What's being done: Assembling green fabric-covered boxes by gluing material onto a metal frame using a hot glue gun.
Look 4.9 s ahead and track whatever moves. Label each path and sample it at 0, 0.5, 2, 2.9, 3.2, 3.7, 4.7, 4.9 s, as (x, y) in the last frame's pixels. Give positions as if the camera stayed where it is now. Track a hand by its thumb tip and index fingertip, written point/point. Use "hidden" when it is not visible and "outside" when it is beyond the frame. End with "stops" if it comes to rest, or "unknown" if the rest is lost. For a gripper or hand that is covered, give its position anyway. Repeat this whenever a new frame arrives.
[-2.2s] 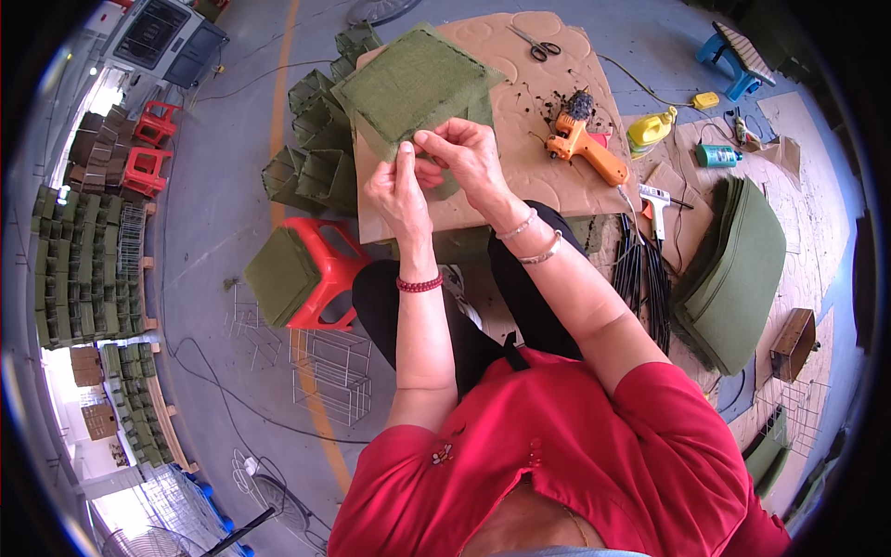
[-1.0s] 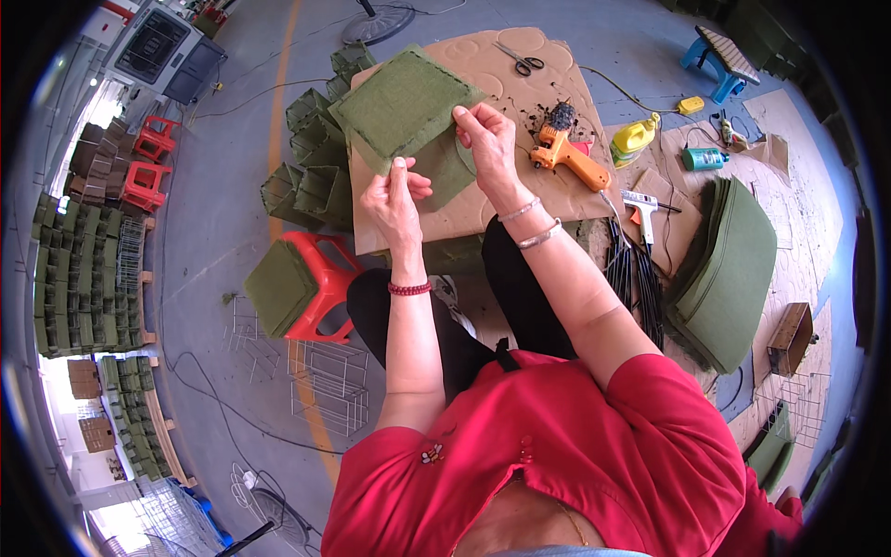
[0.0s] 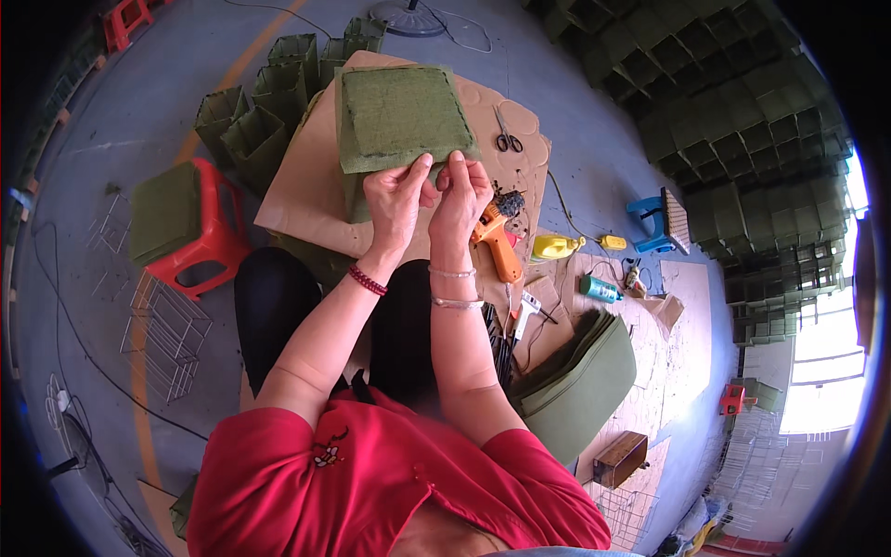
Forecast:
green fabric-covered wire box: (400, 132) (398, 140) (414, 140) (413, 142) (412, 142) (415, 143) (413, 136) (403, 131)
orange hot glue gun: (497, 233) (497, 233) (497, 233) (497, 233) (497, 233) (497, 233) (517, 217) (572, 234)
left hand: (426, 157)/(434, 172) (299, 85)/(304, 77) (384, 102)/(367, 79) (383, 105)/(365, 81) (379, 106)/(361, 83) (380, 107)/(365, 82) (426, 143)/(412, 112) (437, 172)/(435, 155)
right hand: (457, 153)/(449, 167) (463, 156)/(441, 154) (482, 114)/(459, 124) (472, 159)/(450, 169) (488, 153)/(459, 167) (487, 124)/(466, 127) (521, 245)/(539, 224) (559, 241)/(558, 235)

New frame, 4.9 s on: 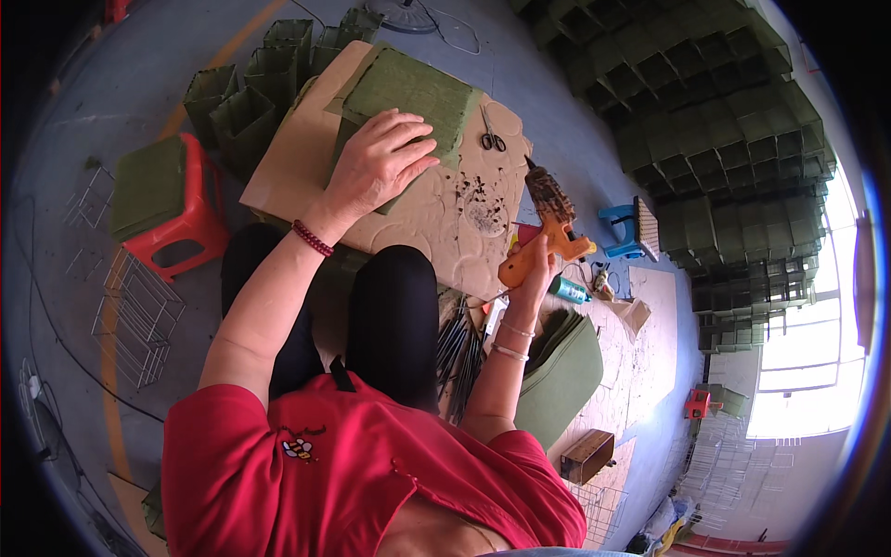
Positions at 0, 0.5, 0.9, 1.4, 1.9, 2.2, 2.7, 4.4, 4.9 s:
orange hot glue gun: (553, 230) (497, 221) (496, 215) (500, 196) (506, 177) (508, 164) (507, 184) (514, 159) (513, 176)
right hand: (538, 237)/(537, 232) (505, 237)/(489, 225) (503, 230)/(480, 224) (507, 209)/(486, 206) (514, 186)/(494, 189) (516, 173)/(498, 175) (515, 194)/(497, 195) (518, 163)/(500, 167) (518, 184)/(501, 187)

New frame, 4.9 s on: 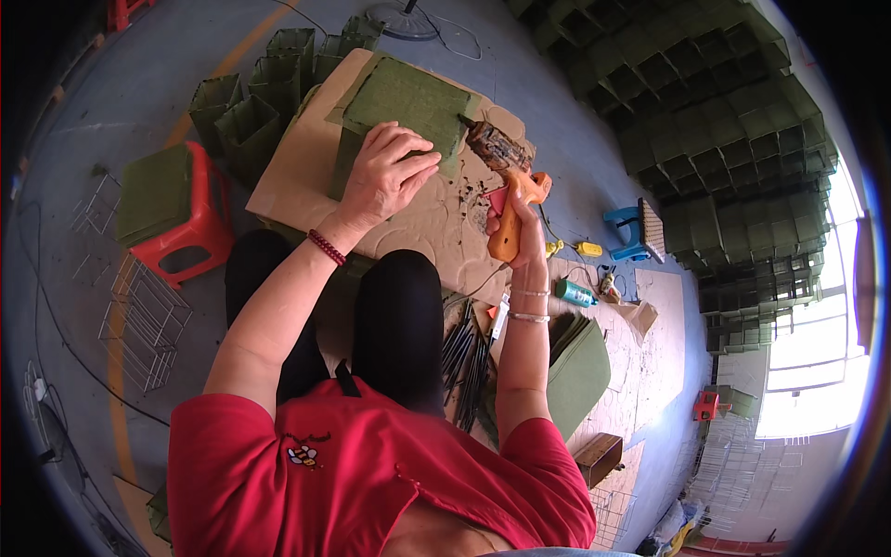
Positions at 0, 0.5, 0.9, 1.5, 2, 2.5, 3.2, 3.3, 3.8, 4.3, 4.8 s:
orange hot glue gun: (512, 180) (513, 160) (510, 188) (512, 189) (508, 181) (513, 231) (496, 247) stops
left hand: (430, 167)/(434, 158) (431, 169)/(435, 160) (429, 167)/(433, 157) (424, 165)/(426, 159) (425, 165)/(426, 159) (411, 152)/(418, 144) (352, 98)/(347, 62) (346, 76)/(342, 47) (390, 137)/(396, 95) (388, 138)/(398, 95) unknown
right hand: (519, 187)/(503, 191) (519, 163)/(502, 170) (516, 195)/(498, 202) (513, 193)/(496, 197) (514, 188)/(495, 194) (513, 230)/(499, 230) (509, 241)/(514, 260) (519, 222)/(523, 222) (398, 142)/(418, 108) (419, 151)/(452, 111) (470, 136)/(484, 111)

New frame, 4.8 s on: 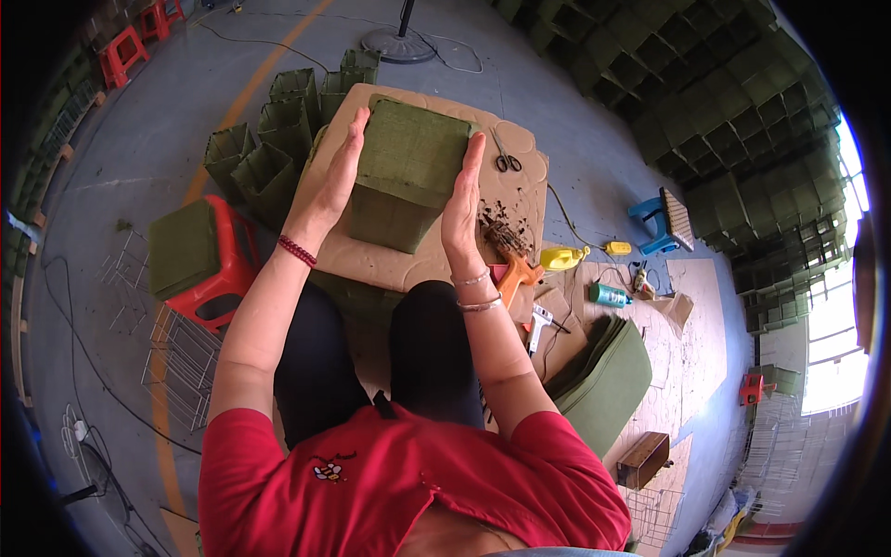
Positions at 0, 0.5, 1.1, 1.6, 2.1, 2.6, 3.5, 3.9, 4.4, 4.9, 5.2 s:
green fabric-covered wire box: (408, 171) (407, 172) (407, 172) (406, 173) (403, 174) (399, 174) (404, 178) (404, 174) (413, 173) (407, 190) (409, 190)
right hand: (470, 167)/(483, 136) (500, 150)/(490, 128) (508, 124)/(492, 108) (431, 100)/(428, 110) (407, 100)/(413, 106) (484, 130)/(483, 121) (415, 188)/(430, 146) (442, 211)/(465, 186) (402, 232)/(420, 200) (422, 248)/(417, 231) (426, 243)/(419, 232)

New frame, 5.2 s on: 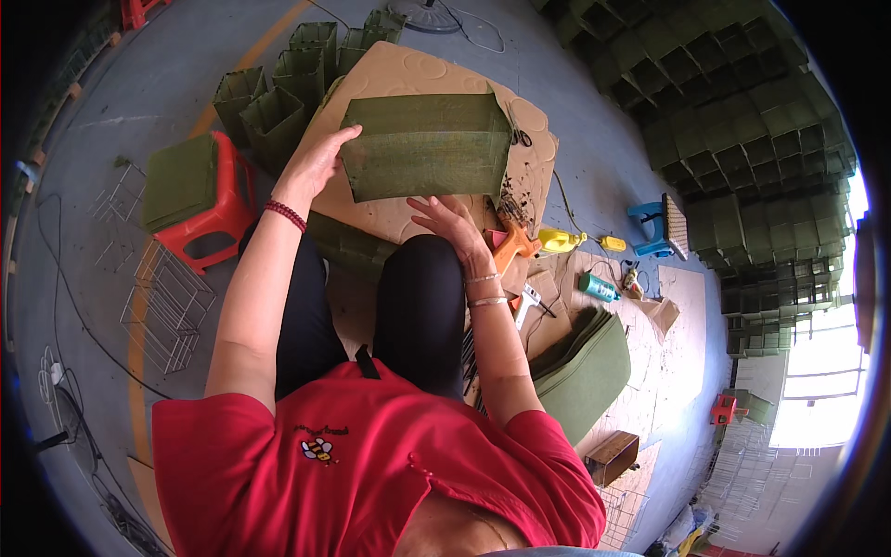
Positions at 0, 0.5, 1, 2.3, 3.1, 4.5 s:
green fabric-covered wire box: (425, 145) (408, 121) (426, 134) (426, 144) (402, 122) (412, 137)
left hand: (362, 124)/(361, 126) (370, 146)/(360, 153) (379, 153)/(384, 149) (400, 170)/(395, 164) (417, 197)/(427, 162) (328, 86)/(341, 89)
right hand: (434, 198)/(427, 189) (443, 211)/(432, 195) (378, 152)/(403, 106) (405, 146)/(410, 137) (446, 148)/(477, 123) (378, 195)/(381, 186)

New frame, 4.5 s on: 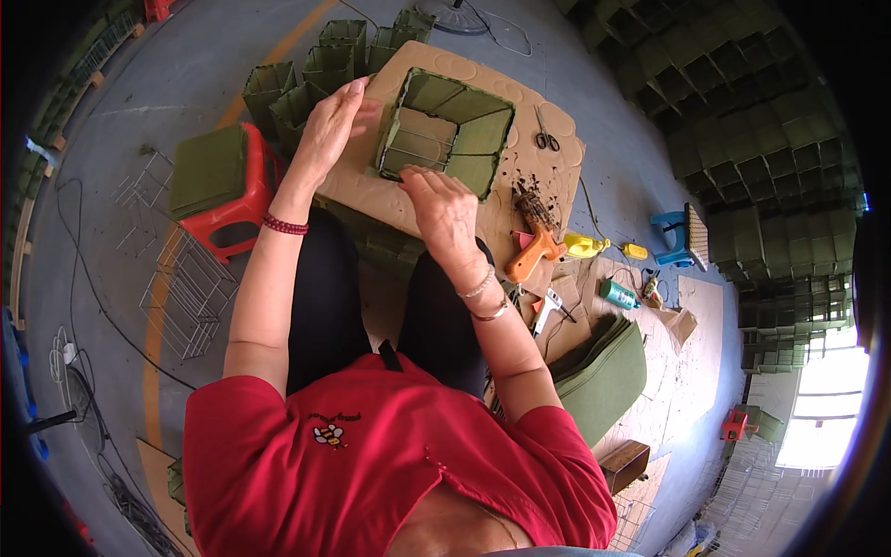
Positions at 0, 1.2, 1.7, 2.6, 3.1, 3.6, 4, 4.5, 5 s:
green fabric-covered wire box: (443, 135) (478, 139) (453, 170) (446, 156) (445, 158) (425, 163) (470, 164) (447, 131) outside
left hand: (360, 82)/(371, 85) (435, 170)/(421, 136) (423, 157)/(405, 131) (245, 189)/(327, 117) (264, 256)/(342, 136) (325, 135)/(361, 103) (441, 162)/(457, 139) (373, 146)/(388, 152) (384, 147)/(383, 130)
right hand: (408, 191)/(411, 183) (454, 152)/(469, 160) (395, 215)/(406, 203) (476, 256)/(525, 220) (480, 229)/(518, 204) (464, 193)/(481, 168) (435, 191)/(462, 181) (494, 104)/(496, 120) outside

